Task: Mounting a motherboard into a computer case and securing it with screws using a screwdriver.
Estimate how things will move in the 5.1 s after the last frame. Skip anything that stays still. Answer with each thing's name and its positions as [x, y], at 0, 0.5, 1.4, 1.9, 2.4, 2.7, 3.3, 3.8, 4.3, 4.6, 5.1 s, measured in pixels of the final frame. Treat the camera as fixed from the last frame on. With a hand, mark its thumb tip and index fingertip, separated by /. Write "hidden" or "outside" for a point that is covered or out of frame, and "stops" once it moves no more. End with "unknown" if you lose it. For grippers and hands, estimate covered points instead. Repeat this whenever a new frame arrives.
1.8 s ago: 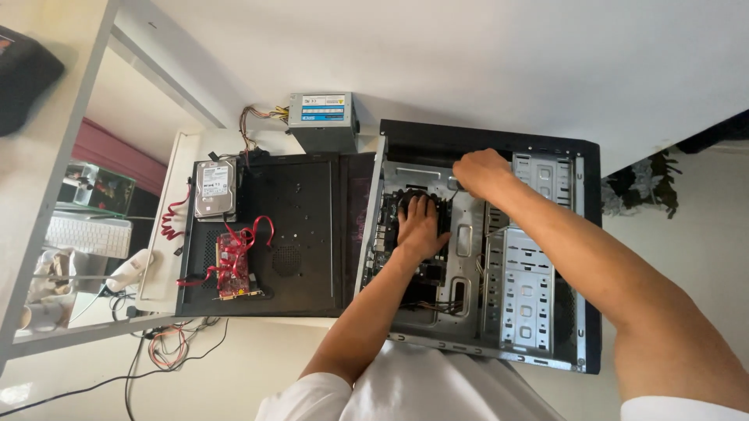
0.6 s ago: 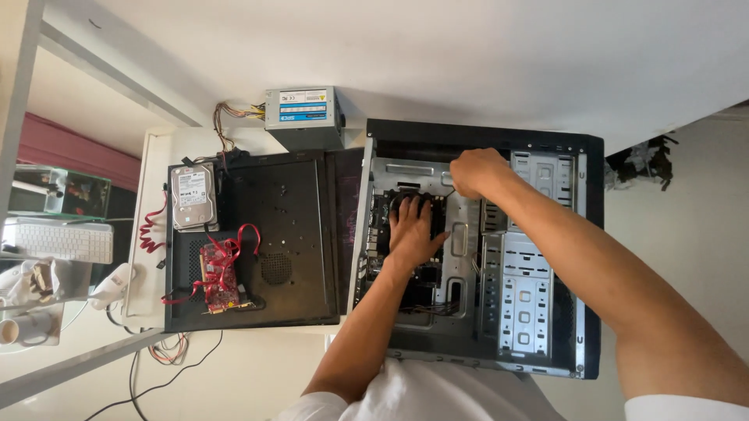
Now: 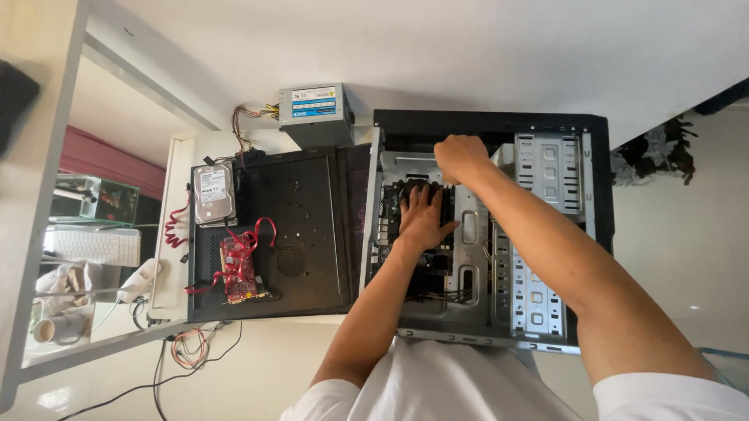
screwdriver with dark green handle: [446, 178] [465, 176] stops
right hand: [451, 170]/[455, 174] [473, 172]/[472, 164] [466, 170]/[473, 154] [466, 171]/[472, 144] [469, 166]/[476, 150] [466, 164]/[473, 141] [469, 164]/[474, 142] [462, 166]/[472, 139] [462, 163]/[470, 137] [458, 166]/[463, 136] [464, 165]/[469, 140]

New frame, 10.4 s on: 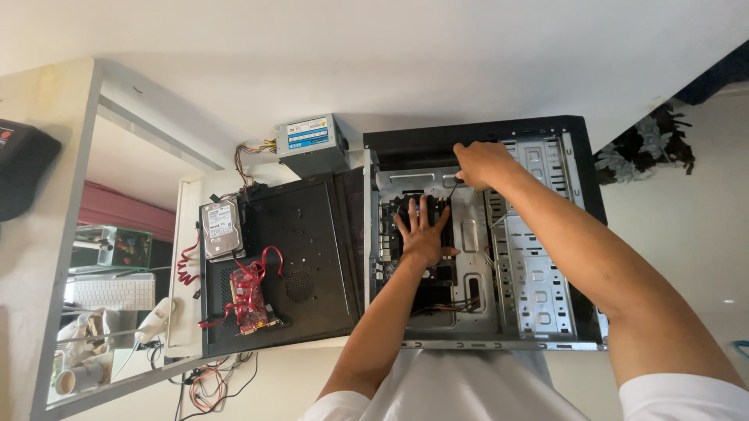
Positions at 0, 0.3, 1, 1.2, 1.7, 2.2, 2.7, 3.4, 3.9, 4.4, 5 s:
right hand: [459, 175]/[462, 148] [461, 177]/[463, 150] [460, 176]/[464, 149] [459, 180]/[462, 151] [459, 176]/[464, 151] [458, 177]/[466, 146] [458, 174]/[462, 149] [462, 180]/[461, 153] [451, 180]/[463, 175] [460, 181]/[470, 179] [472, 177]/[477, 183]

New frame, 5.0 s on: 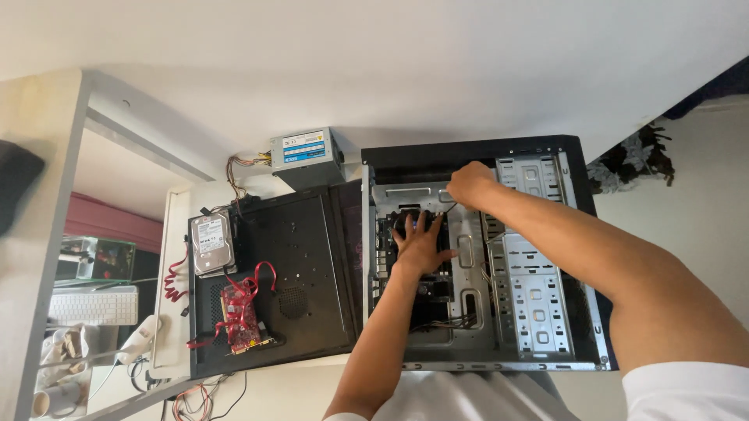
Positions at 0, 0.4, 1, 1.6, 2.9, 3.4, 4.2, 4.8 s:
screwdriver with dark green handle: [456, 202] [446, 205] [446, 203] [448, 204] [444, 206] [445, 206] [442, 212] [445, 203]
left hand: [458, 254]/[440, 217] [452, 237]/[433, 206] [456, 237]/[437, 206] [456, 238]/[439, 209] [459, 239]/[441, 210] [460, 238]/[441, 209] [461, 241]/[442, 211] [449, 247]/[420, 208]
right hand: [469, 193]/[474, 199] [457, 191]/[463, 202] [453, 195]/[454, 198] [452, 196]/[459, 197] [456, 197]/[455, 202] [455, 196]/[458, 200] [448, 208]/[449, 205] [453, 188]/[459, 201]

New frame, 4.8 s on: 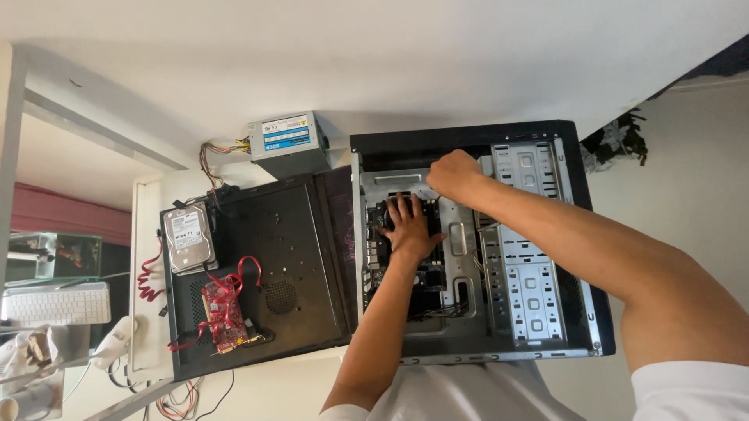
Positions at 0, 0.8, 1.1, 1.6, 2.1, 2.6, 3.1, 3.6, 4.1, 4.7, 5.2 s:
screwdriver with dark green handle: [440, 193] [444, 193] [443, 193] [441, 197] [445, 194] [477, 188] [500, 187] [479, 191] [464, 196] stops
right hand: [449, 177]/[454, 190] [452, 180]/[460, 193] [453, 182]/[460, 194] [448, 184]/[454, 197] [455, 183]/[461, 193] [486, 198]/[489, 184] [505, 208]/[516, 193] [480, 195]/[494, 183] [467, 198]/[476, 185] stops

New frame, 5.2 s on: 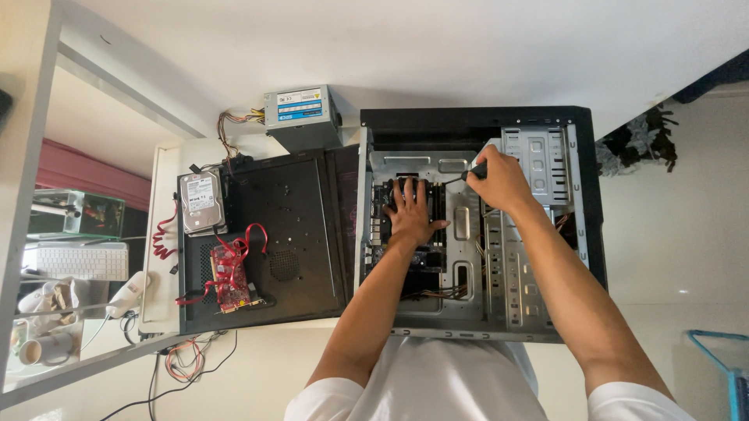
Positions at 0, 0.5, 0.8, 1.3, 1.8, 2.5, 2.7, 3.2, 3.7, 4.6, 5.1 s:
screwdriver with dark green handle: [467, 174] [460, 166] [458, 167] [454, 168] [454, 168] [455, 170] [460, 169] [448, 170] [448, 170] [453, 168] [465, 178]
left hand: [447, 225]/[421, 185] [448, 225]/[422, 183] [447, 224]/[422, 183] [447, 224]/[422, 184] [446, 224]/[421, 183] [447, 225]/[422, 184] [445, 226]/[421, 183] [371, 208]/[383, 195] [253, 196]/[257, 201] [290, 247]/[284, 241] [294, 243]/[283, 242]
right hand: [470, 178]/[481, 166] [468, 167]/[466, 143] [465, 168]/[463, 151] [456, 167]/[458, 153] [456, 167]/[466, 167] [458, 167]/[472, 174] [464, 165]/[473, 159] [451, 174]/[461, 166] [453, 174]/[464, 170] [454, 170]/[459, 152] [473, 187]/[476, 173]

